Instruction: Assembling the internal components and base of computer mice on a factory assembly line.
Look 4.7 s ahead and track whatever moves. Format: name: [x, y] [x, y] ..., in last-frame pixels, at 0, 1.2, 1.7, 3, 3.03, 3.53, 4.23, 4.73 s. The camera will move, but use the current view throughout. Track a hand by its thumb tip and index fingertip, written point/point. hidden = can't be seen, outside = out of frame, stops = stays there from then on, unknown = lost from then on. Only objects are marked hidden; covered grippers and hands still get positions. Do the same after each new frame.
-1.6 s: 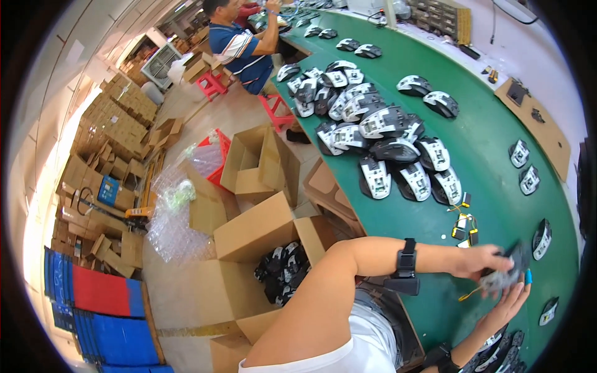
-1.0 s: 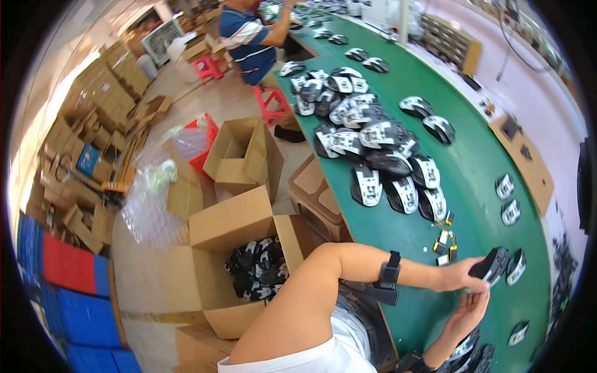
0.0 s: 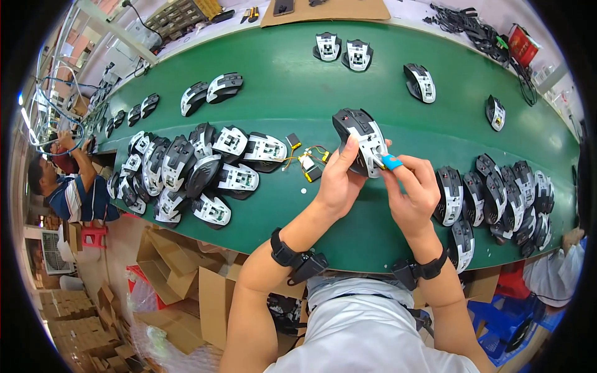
black and white computer mouse: [361, 142] [358, 140] [350, 138] [358, 139] [358, 140] [356, 136] [349, 132] [358, 141]
small battery with yellow tape and wires: [381, 164] [389, 154] [379, 148] [379, 158] [379, 160] [381, 161] [371, 152] [380, 161]
left hand: [347, 134]/[376, 131] [373, 156]/[365, 122] [369, 159]/[352, 115] [340, 141]/[361, 121] [340, 143]/[362, 122] [351, 143]/[363, 117] [348, 133]/[359, 121] [358, 140]/[367, 132]
right hand: [384, 171]/[391, 159] [388, 162]/[393, 156] [384, 172]/[387, 164] [373, 177]/[383, 168] [374, 177]/[384, 168] [376, 170]/[389, 162] [376, 178]/[376, 166] [385, 181]/[385, 175]

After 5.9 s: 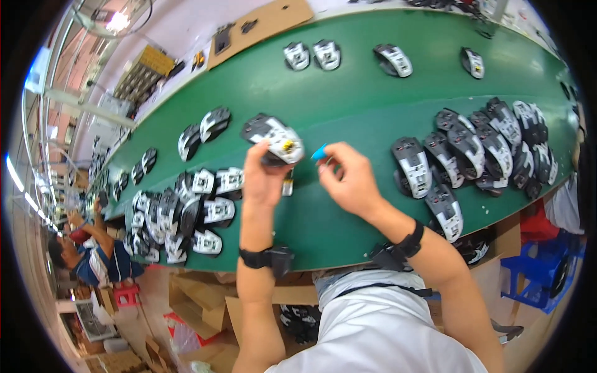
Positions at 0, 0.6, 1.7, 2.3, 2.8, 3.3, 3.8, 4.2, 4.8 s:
black and white computer mouse: [273, 139] [449, 57] [453, 71] stops
black and white computer mouse: [393, 61] [393, 61] [402, 67] [270, 73] [247, 141] [272, 155] [278, 158] [280, 151] [295, 160]
small battery with yellow tape and wires: [288, 146] [450, 68] [460, 75] [460, 75] hidden hidden hidden hidden hidden
small battery with yellow tape and wires: hidden hidden hidden hidden [312, 188] [336, 178] [346, 177] [352, 171] [361, 161]
tangled pair of small wired batteries: hidden hidden hidden [287, 170] [298, 180] [317, 179] [341, 196] stops
left hand: [262, 142]/[277, 130] [435, 51]/[427, 54] [407, 80]/[386, 50] [258, 65]/[251, 50] [236, 138]/[250, 125] [269, 144]/[286, 126] [286, 150]/[307, 132] [303, 155]/[313, 130] [312, 171]/[312, 125]
right hand: [323, 169]/[321, 159] [297, 188]/[288, 178] [295, 201]/[283, 178] [315, 187]/[313, 181] [310, 196]/[302, 177] [332, 160]/[332, 148] [337, 159]/[339, 160] [335, 159]/[341, 163] [339, 155]/[346, 158]

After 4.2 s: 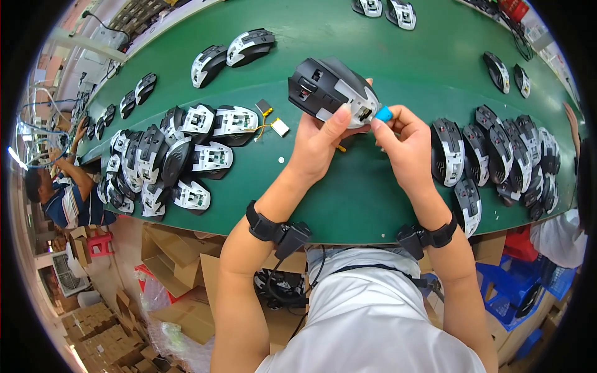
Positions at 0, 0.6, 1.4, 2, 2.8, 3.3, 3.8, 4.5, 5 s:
black and white computer mouse: [333, 92] [340, 108] [343, 112] [331, 103] [379, 101] [375, 103] [374, 114] [323, 95] [316, 114]
small battery with yellow tape and wires: [389, 139] [400, 131] hidden hidden hidden hidden hidden [370, 102] [365, 102]
left hand: [345, 106]/[354, 81] [359, 128]/[356, 75] [365, 134]/[358, 80] [341, 106]/[351, 82] [370, 134]/[365, 103] [362, 135]/[358, 96] [358, 147]/[372, 113] [326, 108]/[344, 79] [315, 124]/[323, 86]
right hand: [373, 121]/[377, 127] [377, 117]/[384, 123] [377, 120]/[388, 129] [367, 120]/[379, 120] [386, 108]/[384, 93] [376, 117]/[382, 99] [376, 131]/[376, 99] [370, 117]/[363, 104] [369, 120]/[367, 103]

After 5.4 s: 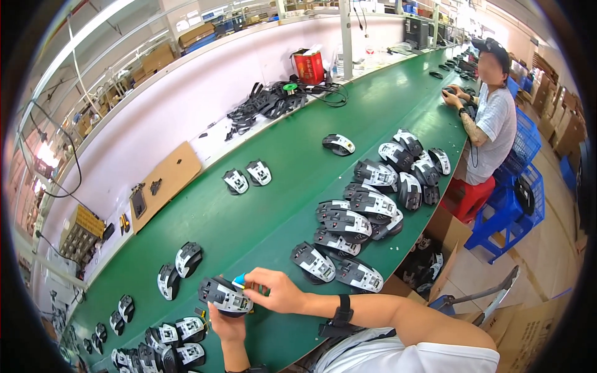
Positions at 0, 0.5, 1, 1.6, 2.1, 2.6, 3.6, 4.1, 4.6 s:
black and white computer mouse: [225, 296] [221, 302] [217, 302] [228, 298] [193, 307] [212, 291] [223, 304] [213, 307] [221, 303]
small battery with yellow tape and wires: [239, 283] [235, 305] [244, 306] [249, 305] [212, 315] [223, 301] [229, 299] stops
left hand: [206, 303]/[217, 281] [200, 305]/[210, 288] [206, 295]/[224, 279] [217, 291]/[234, 276] [182, 293]/[195, 275] [187, 289]/[204, 276] [252, 305]/[212, 281] [229, 306]/[207, 281] [195, 311]/[203, 288]
right hand: [248, 293]/[243, 281] [245, 317]/[240, 309] [254, 307]/[247, 298] [257, 304]/[257, 296] [260, 303]/[257, 292] [247, 306]/[240, 291] [254, 284]/[255, 284] [257, 292]/[252, 288] [252, 311]/[243, 306]

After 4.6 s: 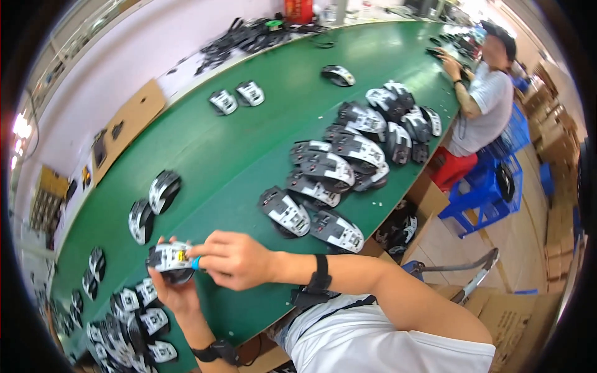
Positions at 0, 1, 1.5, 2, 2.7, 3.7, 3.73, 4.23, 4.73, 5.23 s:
black and white computer mouse: [173, 260] [277, 113] stops
black and white computer mouse: [223, 102] [223, 102] [223, 102] [223, 102] [223, 102] [223, 102] [223, 102] [223, 102] [223, 102] [206, 104]
small battery with yellow tape and wires: [182, 256] [289, 119] stops
left hand: [150, 270]/[160, 240] [217, 133]/[201, 134] [208, 163]/[204, 158] [280, 84]/[246, 81] [274, 99]/[244, 85] [260, 95]/[224, 93] [263, 94]/[226, 93] [254, 93]/[231, 94] [261, 92]/[242, 82] [251, 94]/[217, 87]
right hand: [213, 268]/[202, 261] [254, 276]/[246, 265] [270, 291]/[260, 281] [287, 282]/[279, 270] [300, 288]/[286, 276] [284, 289]/[272, 273] [285, 289]/[272, 272] [290, 292]/[278, 282] [289, 283]/[280, 274] [293, 262]/[277, 258]

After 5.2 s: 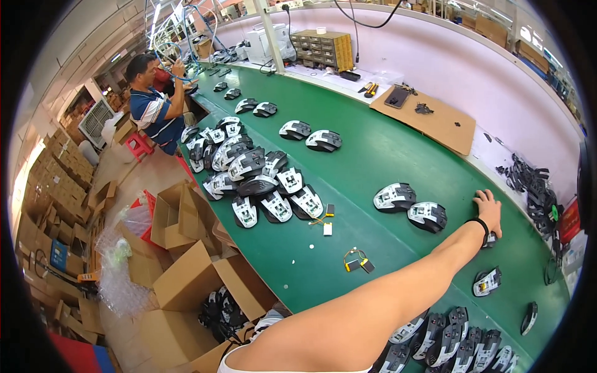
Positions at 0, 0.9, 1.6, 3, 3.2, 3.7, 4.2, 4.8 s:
black and white computer mouse: [480, 203] [510, 214] [505, 247] [229, 86] [250, 83] [250, 83] hidden hidden
black and white computer mouse: [489, 240] [489, 240] [487, 253] [219, 95] [233, 92] [233, 92] hidden hidden
black and white computer mouse: [427, 216] [427, 216] [427, 216] [427, 216] [427, 216] [427, 216] [447, 231] [464, 245]
left hand: [496, 238]/[494, 200] [516, 218]/[513, 213] [496, 265]/[489, 243] [245, 85]/[237, 91] [274, 105]/[271, 108] [383, 173]/[383, 160] [458, 256]/[467, 242] [443, 246]/[446, 217]
right hand: [359, 329]/[364, 317] [347, 326]/[352, 322] [345, 330]/[349, 324] [363, 311]/[366, 310] [365, 309]/[368, 307] [358, 320]/[361, 316] [339, 332]/[346, 328] [341, 346]/[345, 344]

